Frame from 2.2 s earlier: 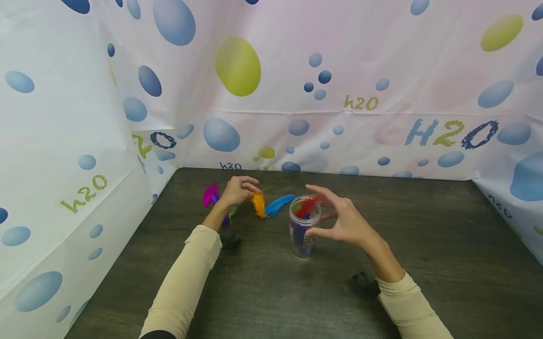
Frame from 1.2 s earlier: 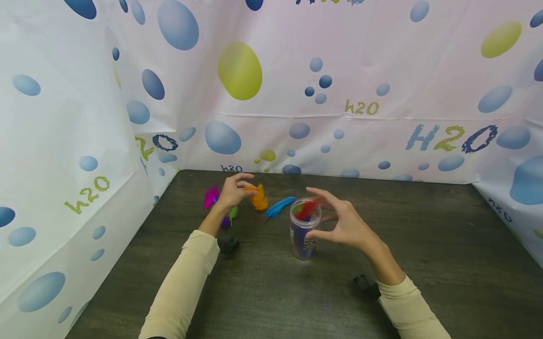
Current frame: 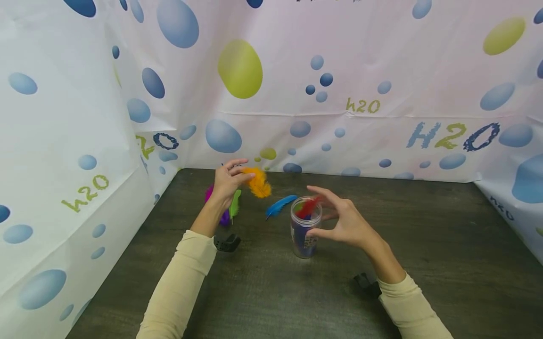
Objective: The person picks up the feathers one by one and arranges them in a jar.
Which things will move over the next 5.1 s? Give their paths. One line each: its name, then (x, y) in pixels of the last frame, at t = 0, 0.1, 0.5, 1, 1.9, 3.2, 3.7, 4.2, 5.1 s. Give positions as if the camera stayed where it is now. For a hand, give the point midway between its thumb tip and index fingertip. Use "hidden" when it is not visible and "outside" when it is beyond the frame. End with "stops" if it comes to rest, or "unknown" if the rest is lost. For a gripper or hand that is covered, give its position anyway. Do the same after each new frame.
orange feather: (258, 182) (259, 182) (264, 177) (270, 175) (291, 177) (306, 205) (305, 210) (307, 215) (307, 215)
left hand: (251, 167) (251, 166) (256, 160) (264, 156) (283, 158) (304, 185) (304, 189) (280, 174) (240, 181)

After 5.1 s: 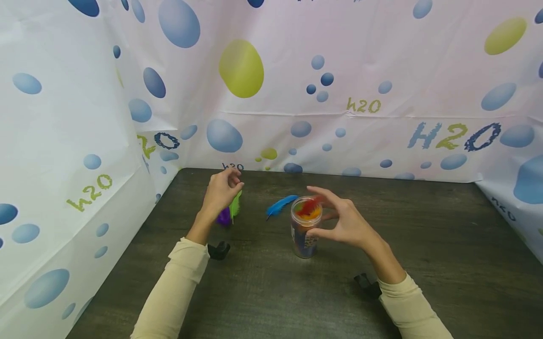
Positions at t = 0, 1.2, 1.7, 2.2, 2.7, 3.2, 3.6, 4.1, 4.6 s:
green feather: (235, 204) (235, 204) (233, 204) (234, 197) (230, 199) (236, 200) (233, 202) (238, 201) (251, 196)
left hand: (241, 181) (237, 193) (234, 194) (229, 190) (231, 183) (234, 181) (232, 180) (233, 177) (238, 169)

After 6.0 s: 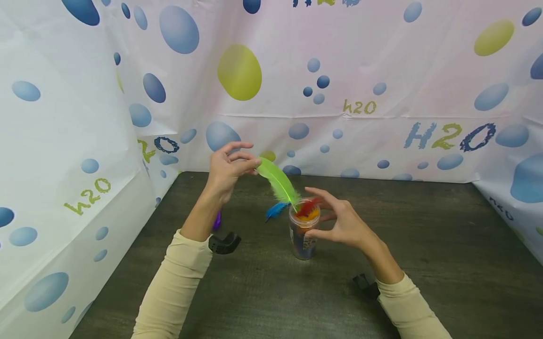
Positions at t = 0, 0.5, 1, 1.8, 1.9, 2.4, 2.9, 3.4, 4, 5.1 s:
green feather: (279, 182) (290, 185) (295, 192) (305, 204) (306, 205) (306, 210) (304, 219) (300, 227) stops
left hand: (255, 154) (267, 155) (277, 162) (295, 176) (297, 178) (303, 185) (304, 189) (293, 182) (269, 182) (229, 192)

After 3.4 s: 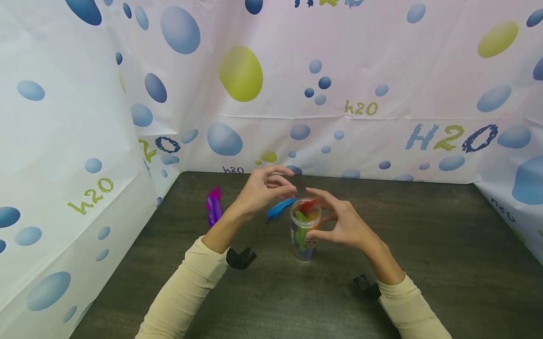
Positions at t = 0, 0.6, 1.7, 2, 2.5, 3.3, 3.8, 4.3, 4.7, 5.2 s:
magenta feather: (215, 195) (215, 195) (215, 195) (215, 195) (215, 195) (221, 191) (228, 188) (230, 184) (234, 182) (244, 178)
purple feather: (214, 211) (214, 211) (214, 211) (214, 211) (214, 211) (214, 211) (220, 212) (227, 216) stops
left hand: (293, 183) (270, 182) (230, 192) (225, 194) (224, 195) (224, 188) (229, 178) (232, 172) (237, 168) (245, 160)

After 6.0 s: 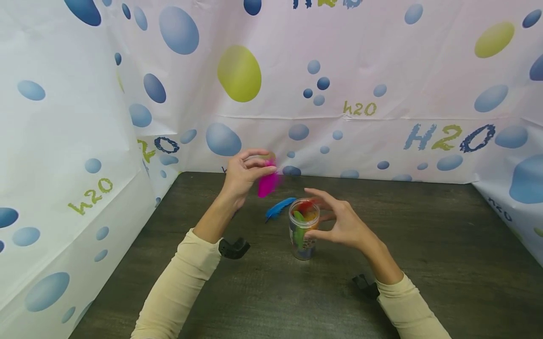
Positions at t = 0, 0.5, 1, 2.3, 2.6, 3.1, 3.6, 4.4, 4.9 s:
magenta feather: (268, 180) (290, 186) (301, 197) (304, 200) (302, 206) (302, 212) (300, 219) (298, 234) (298, 234)
left hand: (272, 161) (290, 168) (302, 176) (304, 181) (301, 190) (300, 197) (304, 199) (271, 177) (255, 180)

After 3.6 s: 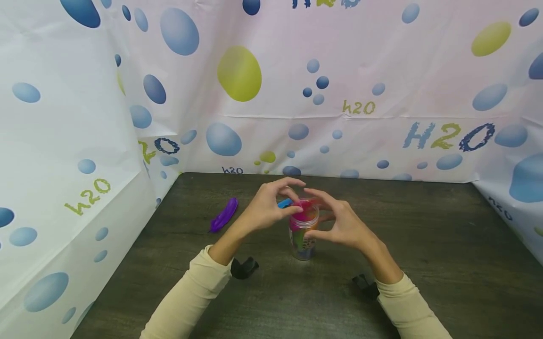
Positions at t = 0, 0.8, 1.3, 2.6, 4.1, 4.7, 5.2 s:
magenta feather: (300, 218) (298, 233) stops
blue feather: (283, 203) (283, 203) (283, 203) (283, 203) (272, 195) (261, 180) (259, 179)
left hand: (304, 198) (271, 177) (255, 180) (288, 199) (273, 188) (258, 172) (254, 167)

